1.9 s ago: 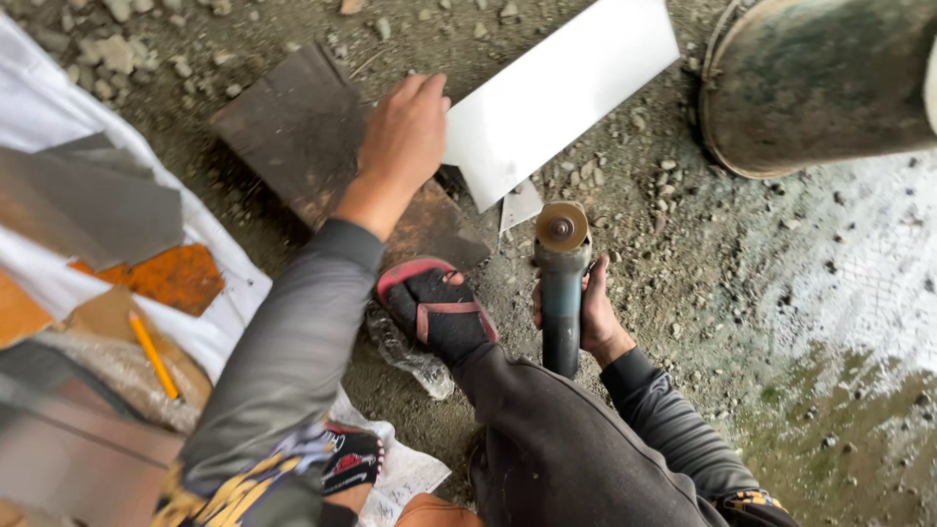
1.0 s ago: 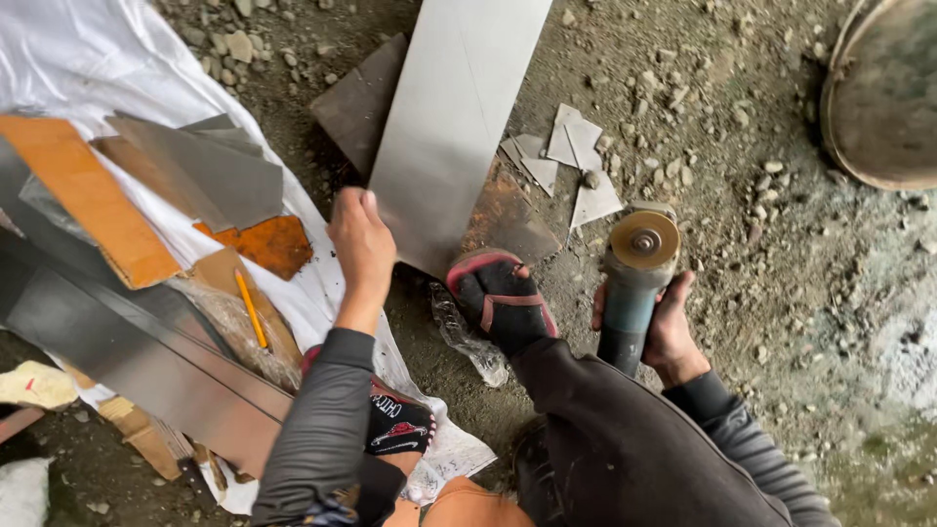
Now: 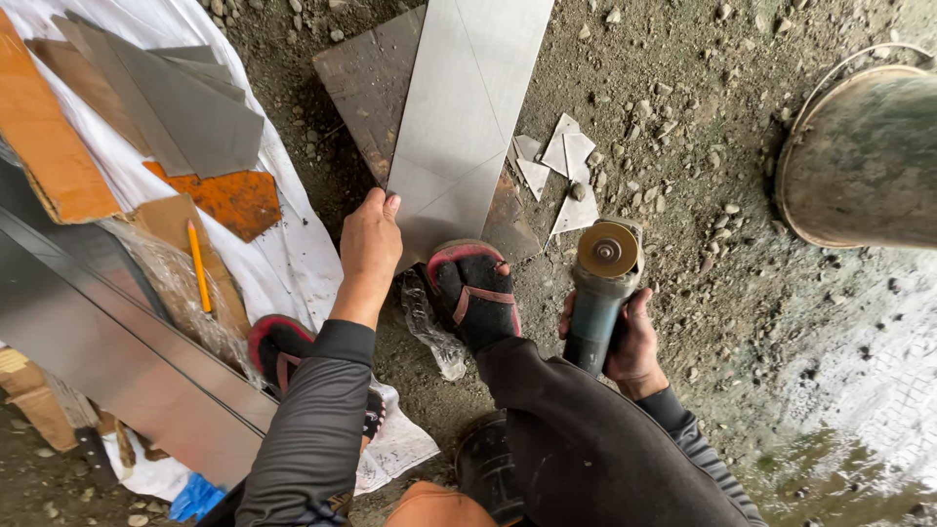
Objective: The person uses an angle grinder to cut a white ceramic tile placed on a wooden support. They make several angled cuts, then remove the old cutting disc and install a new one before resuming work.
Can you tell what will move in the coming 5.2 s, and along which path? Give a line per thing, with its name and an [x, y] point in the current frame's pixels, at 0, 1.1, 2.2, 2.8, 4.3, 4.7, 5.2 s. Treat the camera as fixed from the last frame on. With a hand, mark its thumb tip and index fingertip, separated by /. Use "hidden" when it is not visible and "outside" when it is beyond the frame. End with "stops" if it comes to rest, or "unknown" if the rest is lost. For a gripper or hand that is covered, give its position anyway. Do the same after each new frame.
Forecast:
notched silver metal sheet: [467, 110] [488, 112] [494, 109] stops
angle grinder: [597, 296] [589, 221] [580, 217] [584, 209] [580, 201] [581, 197] [579, 193]
left hand: [395, 194]/[386, 209] [415, 199]/[402, 211] [416, 201]/[406, 216] stops
right hand: [652, 288]/[576, 276] [603, 199]/[592, 212] [586, 188]/[582, 201] [590, 182]/[581, 188] [584, 171]/[579, 183] [587, 168]/[585, 187] [586, 163]/[586, 181]

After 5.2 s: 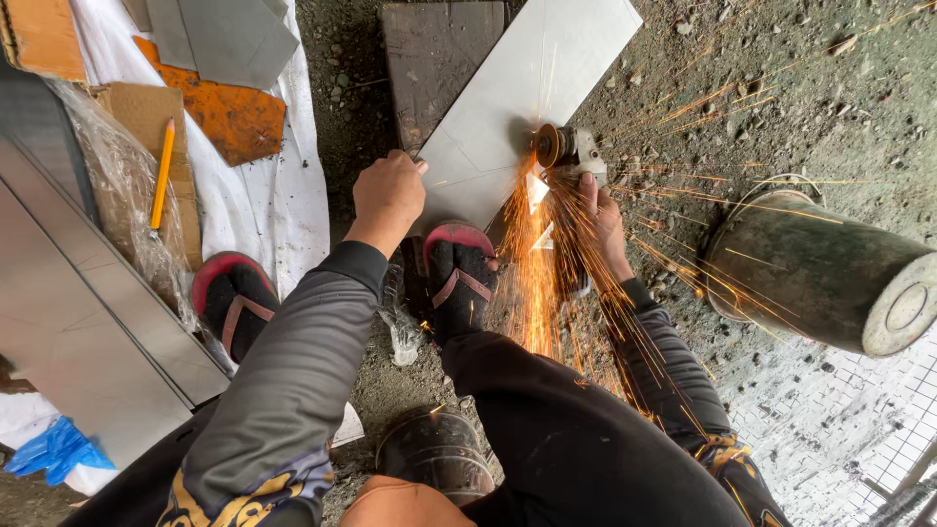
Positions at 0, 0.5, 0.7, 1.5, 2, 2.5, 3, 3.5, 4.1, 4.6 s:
notched silver metal sheet: [523, 102] [524, 102] [524, 103] [551, 97] [529, 97] stops
angle grinder: [571, 205] [572, 204] [571, 210] [588, 222] [571, 222] [575, 213] [574, 213] [574, 211] [576, 203] [576, 200]
left hand: [420, 164]/[400, 173] [421, 164]/[399, 173] [421, 165]/[399, 174] [441, 162]/[421, 171] [422, 163]/[400, 171] stops
right hand: [591, 178]/[577, 196] [590, 177]/[576, 189] [588, 181]/[574, 195] [604, 196]/[586, 216] [587, 192]/[575, 221] [589, 182]/[583, 204] [589, 179]/[576, 197] [588, 177]/[578, 195] [592, 172]/[576, 192] [591, 163]/[572, 178]

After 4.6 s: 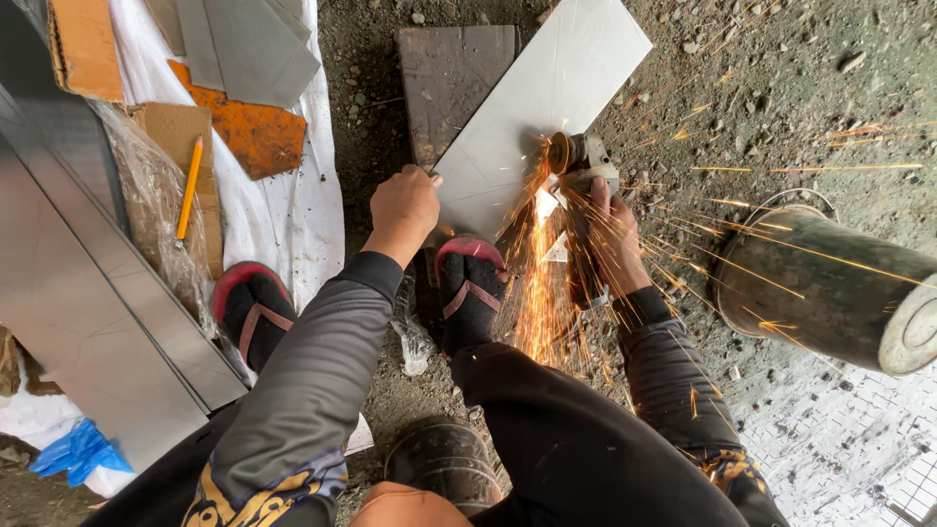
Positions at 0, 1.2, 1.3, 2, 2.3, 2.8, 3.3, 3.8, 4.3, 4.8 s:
angle grinder: [584, 215] [583, 219] [583, 220] [586, 207] [586, 204] [588, 196] [588, 200] [587, 213] [586, 208] [589, 193]
right hand: [600, 179]/[581, 194] [598, 189]/[583, 207] [597, 190]/[585, 214] [602, 172]/[582, 204] [603, 167]/[595, 193] [611, 160]/[590, 174] [604, 167]/[584, 191] [603, 175]/[590, 205] [604, 173]/[584, 201] [608, 158]/[590, 182]

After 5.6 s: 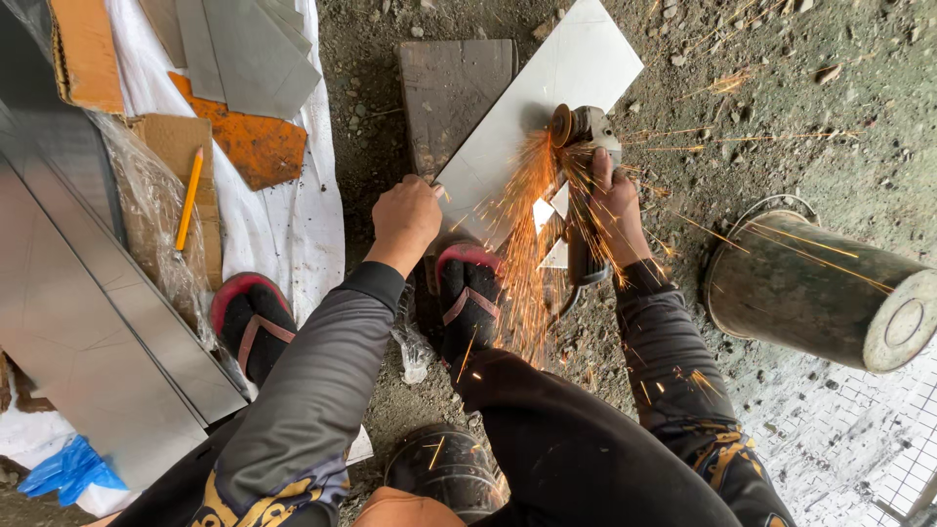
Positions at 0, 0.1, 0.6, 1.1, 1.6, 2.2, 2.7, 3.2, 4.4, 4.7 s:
angle grinder: [586, 190] [586, 188] [585, 193] [582, 208] [582, 212] [585, 210] [583, 201] [582, 192] [589, 174] [590, 170]
right hand: [603, 153]/[588, 177] [601, 150]/[594, 177] [602, 157]/[585, 182] [601, 179]/[582, 201] [598, 176]/[585, 198] [599, 173]/[585, 201] [599, 165]/[594, 202] [599, 157]/[589, 184] [599, 146]/[597, 169] [597, 148]/[600, 159]

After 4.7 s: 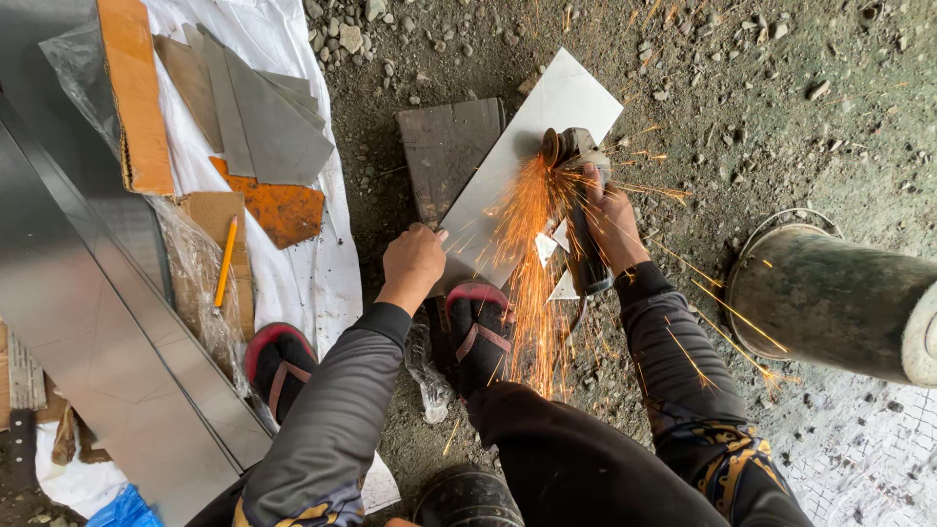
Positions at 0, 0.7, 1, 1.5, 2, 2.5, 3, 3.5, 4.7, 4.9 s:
notched silver metal sheet: [523, 170] [524, 168] [525, 169] [525, 168] [522, 169] [522, 170] [523, 169] [523, 168] [521, 212] [510, 222]
angle grinder: [583, 205] [582, 227] [582, 229] [582, 241] [580, 222] [580, 224] [581, 220] [581, 214] [641, 343] [691, 351]
left hand: [444, 231]/[420, 242] [444, 233]/[421, 241] [443, 232]/[420, 240] [442, 231]/[420, 242] [442, 233]/[418, 244] [443, 231]/[419, 242] [443, 231]/[419, 241] [442, 230]/[418, 241] [449, 229]/[439, 233] [447, 236]/[436, 243]
right hand: [585, 185]/[592, 194] [589, 197]/[589, 227] [588, 196]/[589, 226] [588, 206]/[589, 235] [589, 189]/[590, 222] [585, 213]/[595, 192] [588, 182]/[589, 211] [588, 172]/[581, 201] [684, 317]/[640, 314] [756, 342]/[704, 321]

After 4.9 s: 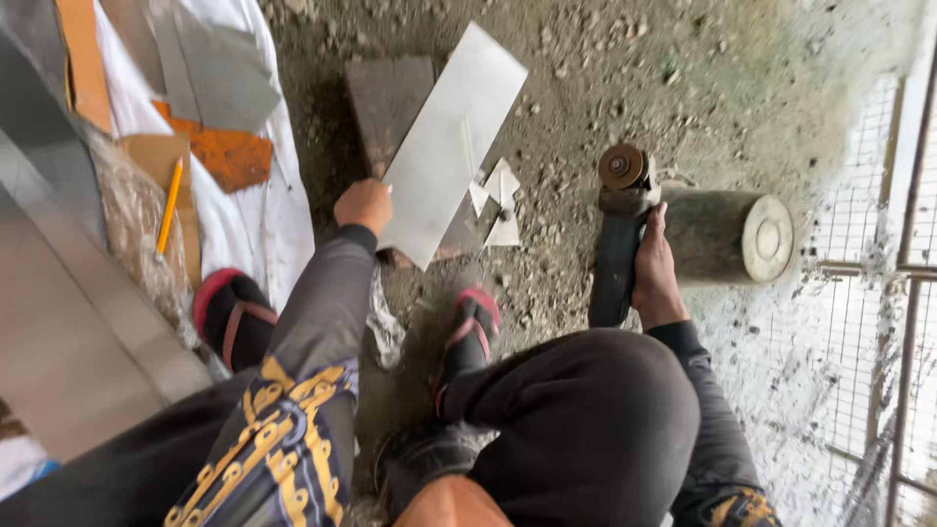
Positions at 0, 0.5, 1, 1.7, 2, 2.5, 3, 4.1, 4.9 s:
notched silver metal sheet: [451, 143] [422, 137] [432, 142] [629, 490] stops
angle grinder: [621, 233] [645, 108] [662, 129] [653, 232] [644, 269] [631, 252] [614, 237] [597, 206] [570, 209]
blue plastic bag: [40, 471] [40, 471] [40, 471] [40, 471] [40, 471] [40, 471] [40, 471] [63, 474] outside
left hand: [392, 183]/[381, 194] [360, 212]/[349, 229] [366, 206]/[333, 198] [641, 371]/[584, 325] [624, 414]/[589, 359] [620, 394]/[576, 339] [613, 394]/[571, 324] [77, 471]/[20, 471] outside
right hand: [667, 205]/[626, 207] [711, 75]/[626, 106] [753, 107]/[639, 137] [732, 229]/[611, 202] [736, 255]/[607, 232] [723, 235]/[593, 222] [713, 216]/[584, 204] [620, 148]/[577, 150] [635, 146]/[552, 144]

